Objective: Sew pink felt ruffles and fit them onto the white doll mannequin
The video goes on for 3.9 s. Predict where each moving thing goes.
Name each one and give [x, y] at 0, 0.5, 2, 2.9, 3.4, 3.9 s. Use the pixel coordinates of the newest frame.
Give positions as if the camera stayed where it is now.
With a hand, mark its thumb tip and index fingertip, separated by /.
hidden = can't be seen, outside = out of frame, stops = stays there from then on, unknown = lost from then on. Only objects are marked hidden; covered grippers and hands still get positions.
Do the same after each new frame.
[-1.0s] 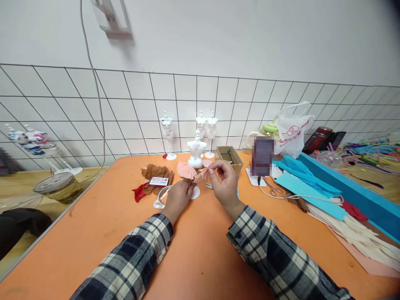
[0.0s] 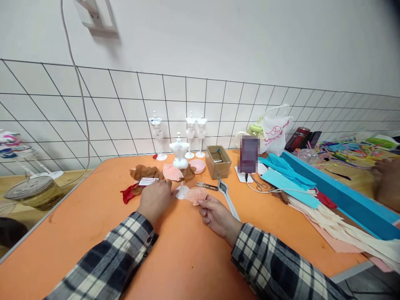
small pink felt piece: [196, 196] [182, 201] [188, 221] [186, 218] [184, 215] [179, 211]
small thread snips: [208, 186] [208, 186] [208, 186] [201, 184] [207, 200] [183, 211]
right hand: [199, 202]/[201, 199] [187, 204]/[187, 206] [187, 220]/[187, 216] [205, 193]/[200, 189] [213, 202]/[209, 198] [190, 213]/[190, 219]

